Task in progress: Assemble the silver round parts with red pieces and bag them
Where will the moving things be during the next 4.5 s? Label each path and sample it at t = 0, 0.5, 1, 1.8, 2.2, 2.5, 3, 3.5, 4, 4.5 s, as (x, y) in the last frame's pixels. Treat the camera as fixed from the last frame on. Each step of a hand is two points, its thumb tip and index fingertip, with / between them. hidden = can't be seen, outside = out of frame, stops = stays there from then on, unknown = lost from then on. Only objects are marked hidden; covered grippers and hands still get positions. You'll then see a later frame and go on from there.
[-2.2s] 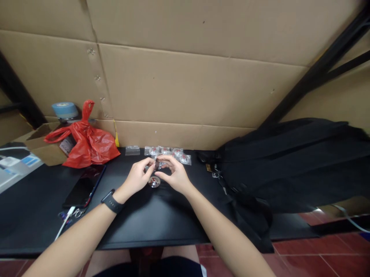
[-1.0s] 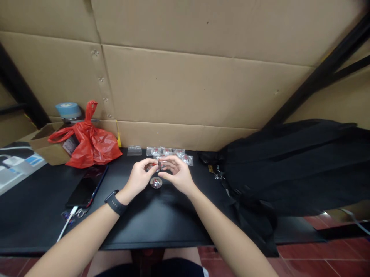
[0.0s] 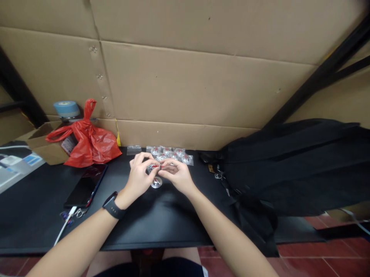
silver round part with red piece: (156, 182) (156, 182) (157, 175) (164, 166) (168, 166) (164, 177) (160, 196) (152, 197) (146, 195) (137, 182)
small clear plastic bag: (134, 150) (134, 150) (134, 150) (134, 150) (131, 153) (132, 177) (142, 189) (140, 189) (137, 189) (136, 189)
left hand: (157, 167)/(159, 167) (159, 166)/(159, 168) (158, 173)/(157, 178) (157, 164)/(158, 167) (134, 165)/(134, 160) (137, 195)/(138, 188) (148, 218)/(151, 199) (144, 229)/(150, 209) (144, 230)/(150, 210) (141, 226)/(148, 211)
right hand: (159, 173)/(162, 168) (164, 167)/(162, 170) (170, 168)/(171, 172) (160, 172)/(162, 164) (158, 175)/(161, 163) (155, 187)/(155, 171) (155, 201)/(158, 194) (151, 203)/(154, 200) (152, 199)/(150, 197) (144, 186)/(142, 180)

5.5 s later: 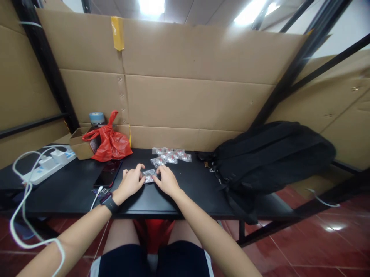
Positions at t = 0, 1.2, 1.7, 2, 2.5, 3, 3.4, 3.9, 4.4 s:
silver round part with red piece: (149, 176) (182, 162) stops
small clear plastic bag: (149, 175) (182, 162) stops
left hand: (144, 177)/(145, 170) (148, 189)/(151, 181) (148, 188)/(151, 181) (148, 189)/(151, 182) (159, 184)/(161, 182) (165, 166)/(166, 163) (163, 165)/(163, 161) (162, 164)/(162, 163) (166, 165)/(161, 162)

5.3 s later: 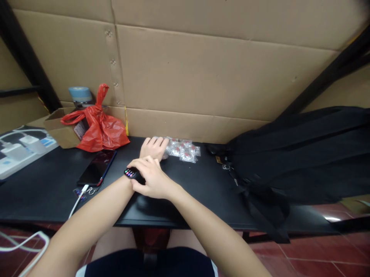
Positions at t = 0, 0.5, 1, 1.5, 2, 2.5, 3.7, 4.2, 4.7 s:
silver round part with red piece: (187, 155) (187, 155) (184, 157) (179, 159) (169, 163) stops
small clear plastic bag: (187, 155) (187, 155) (186, 155) (185, 155) (189, 142) (179, 149) (143, 139) stops
left hand: (163, 144)/(166, 142) (160, 144)/(165, 142) (148, 146)/(148, 137) (172, 161)/(178, 157) (174, 163)/(182, 162) (175, 158)/(180, 157) (155, 148)/(155, 145) (161, 151)/(164, 148) (164, 153)/(168, 150)

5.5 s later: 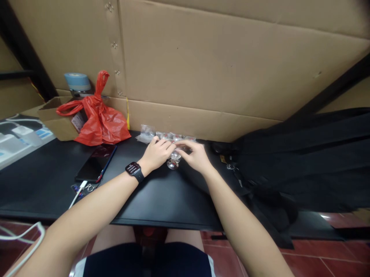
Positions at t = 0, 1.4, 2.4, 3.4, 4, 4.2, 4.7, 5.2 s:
silver round part with red piece: hidden (197, 148) hidden (165, 164) stops
silver round part with red piece: hidden hidden hidden hidden hidden hidden (175, 147) (174, 178)
small clear plastic bag: hidden (197, 148) hidden (177, 145) (147, 130) hidden hidden hidden
small clear plastic bag: hidden hidden hidden hidden (183, 143) (183, 141) (176, 149) (175, 138)
left hand: (171, 149)/(174, 146) (153, 141)/(151, 142) (159, 145)/(156, 140) (171, 148)/(176, 148) (155, 141)/(153, 138) (157, 141)/(160, 136) (177, 164)/(178, 146) (171, 147)/(173, 140)
right hand: (176, 149)/(175, 146) (132, 173)/(126, 159) unknown

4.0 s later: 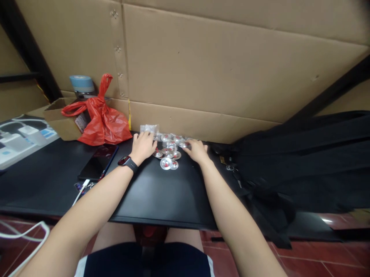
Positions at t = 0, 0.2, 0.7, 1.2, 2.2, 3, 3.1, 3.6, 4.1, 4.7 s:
silver round part with red piece: hidden hidden (175, 148) (174, 178) stops
small clear plastic bag: (184, 144) (183, 141) (176, 149) (176, 139) (142, 130) (141, 130) (141, 128) hidden hidden hidden
small clear plastic bag: hidden hidden hidden hidden (180, 140) (190, 142) (191, 142) (194, 139) (176, 147) (182, 142)
left hand: (156, 141)/(154, 139) (158, 142)/(160, 136) (177, 164)/(178, 146) (171, 147)/(174, 141) (146, 136)/(148, 136) (155, 143)/(151, 139) (150, 142)/(150, 139) (150, 142)/(147, 139) (157, 139)/(158, 141) (172, 156)/(176, 138)
right hand: (184, 148)/(184, 143) (186, 143)/(185, 144) (182, 140)/(179, 138) (186, 134)/(185, 133) (179, 143)/(176, 140) (189, 145)/(190, 142) (190, 145)/(191, 143) (199, 135)/(195, 136) (178, 143)/(177, 142) (193, 131)/(193, 130)

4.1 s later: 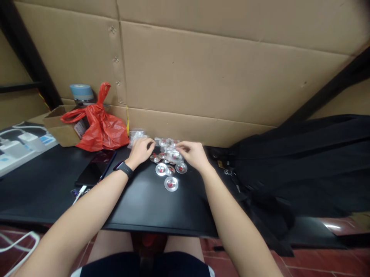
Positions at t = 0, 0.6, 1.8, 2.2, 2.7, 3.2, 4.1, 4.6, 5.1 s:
small clear plastic bag: (172, 152) (178, 147) (140, 138) (139, 138) (139, 138) (139, 138) hidden hidden hidden
small clear plastic bag: hidden hidden (172, 143) (179, 144) (191, 147) (179, 146) (138, 136) stops
small clear plastic bag: hidden hidden hidden hidden hidden hidden (173, 145) (185, 146) (177, 147)
silver round part with red piece: hidden hidden hidden hidden hidden hidden (173, 145) (188, 145) (175, 159)
left hand: (155, 144)/(156, 146) (170, 161)/(173, 143) (146, 147)/(144, 143) (157, 150)/(160, 150) (158, 150)/(162, 150) (158, 152)/(166, 144) (140, 148)/(144, 143) stops
right hand: (176, 148)/(174, 146) (189, 136)/(189, 135) (176, 146)/(172, 142) (183, 146)/(179, 143) (194, 148)/(192, 145) (188, 137)/(190, 135) (176, 146)/(172, 147) (193, 142)/(190, 143) (186, 139)/(184, 139)

